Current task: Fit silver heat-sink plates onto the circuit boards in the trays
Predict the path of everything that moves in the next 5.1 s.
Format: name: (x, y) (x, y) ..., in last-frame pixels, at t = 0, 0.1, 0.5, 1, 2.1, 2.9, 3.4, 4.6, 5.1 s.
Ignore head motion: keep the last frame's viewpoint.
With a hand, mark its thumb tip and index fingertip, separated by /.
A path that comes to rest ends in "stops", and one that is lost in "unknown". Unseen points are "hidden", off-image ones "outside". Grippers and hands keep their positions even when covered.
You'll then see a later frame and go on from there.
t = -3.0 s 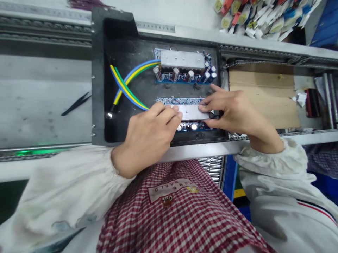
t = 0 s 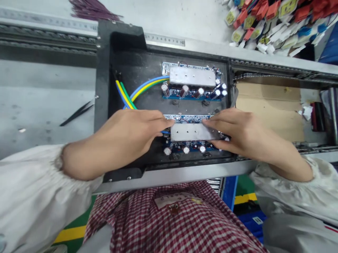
silver heat-sink plate with transistors: (194, 132) (195, 132) (195, 132) (195, 133) (201, 134) (206, 108) hidden hidden (262, 119)
yellow, blue and green wire bunch with ring terminals: (126, 98) (126, 98) (126, 98) (125, 102) (126, 101) (128, 100) hidden hidden (128, 84)
left hand: (153, 125)/(171, 125) (154, 126)/(175, 125) (155, 130)/(163, 132) (155, 130)/(161, 137) (150, 133)/(151, 140) (163, 131)/(161, 131) (204, 208)/(188, 181) unknown
right hand: (211, 140)/(202, 124) (211, 141)/(202, 125) (203, 141)/(201, 124) (201, 141)/(200, 128) (208, 150)/(209, 128) (210, 146)/(215, 116) unknown

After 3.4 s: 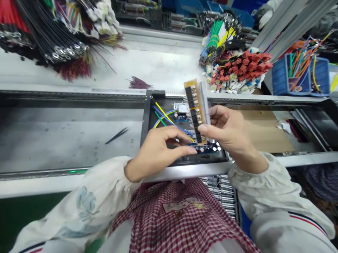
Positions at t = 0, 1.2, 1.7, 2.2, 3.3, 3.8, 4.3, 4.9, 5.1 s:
silver heat-sink plate with transistors: (197, 111) (203, 147) (220, 121) (197, 138) (193, 141) (190, 134) (195, 138) stops
yellow, blue and green wire bunch with ring terminals: (170, 122) (163, 114) (158, 114) (153, 123) (153, 123) (157, 122) (159, 125) (155, 125) (155, 125)
left hand: (196, 147)/(190, 143) (207, 140)/(206, 137) (178, 135)/(179, 135) (172, 140)/(176, 142) (172, 132)/(176, 141) (173, 136)/(178, 136) (173, 139)/(186, 137) stops
right hand: (195, 132)/(202, 119) (222, 146)/(202, 143) (226, 125)/(222, 107) (213, 134)/(200, 128) (206, 138)/(194, 138) (200, 132)/(193, 133) (214, 141)/(204, 135) (205, 142)/(196, 137) (206, 142)/(197, 136)

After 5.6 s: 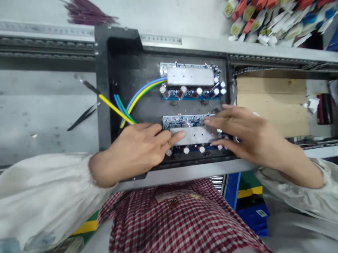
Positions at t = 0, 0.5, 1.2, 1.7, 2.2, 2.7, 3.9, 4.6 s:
left hand: (164, 140)/(181, 132) (163, 154)/(181, 136) (160, 137)/(182, 133) (155, 136)/(181, 133) (154, 137)/(181, 132) (155, 136)/(181, 131) (157, 138)/(184, 133) (171, 143)/(182, 135)
right hand: (216, 137)/(209, 122) (214, 118)/(209, 121) (230, 135)/(221, 129) (211, 158)/(218, 145) (207, 157)/(218, 147) (207, 157)/(218, 147) (210, 142)/(203, 135) (210, 140)/(202, 133)

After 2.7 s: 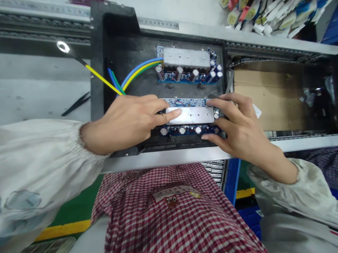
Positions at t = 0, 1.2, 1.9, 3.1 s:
left hand: (150, 115)/(177, 113) (151, 117)/(179, 114) (165, 119)/(177, 115) (195, 121)/(197, 124)
right hand: (202, 138)/(214, 130) (205, 123)/(198, 117) (205, 120)/(198, 116) unknown

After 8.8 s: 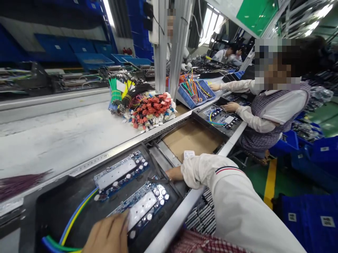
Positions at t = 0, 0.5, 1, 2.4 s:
yellow, blue and green wire bunch with ring terminals: (61, 248) (61, 248) (61, 248) outside

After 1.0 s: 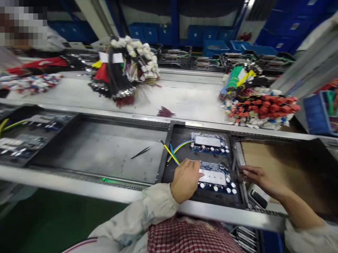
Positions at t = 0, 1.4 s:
yellow, blue and green wire bunch with ring terminals: (173, 156) (175, 165)
left hand: (200, 174)/(198, 169) (170, 156)/(170, 143)
right hand: (241, 172)/(236, 173) (232, 180)/(233, 184)

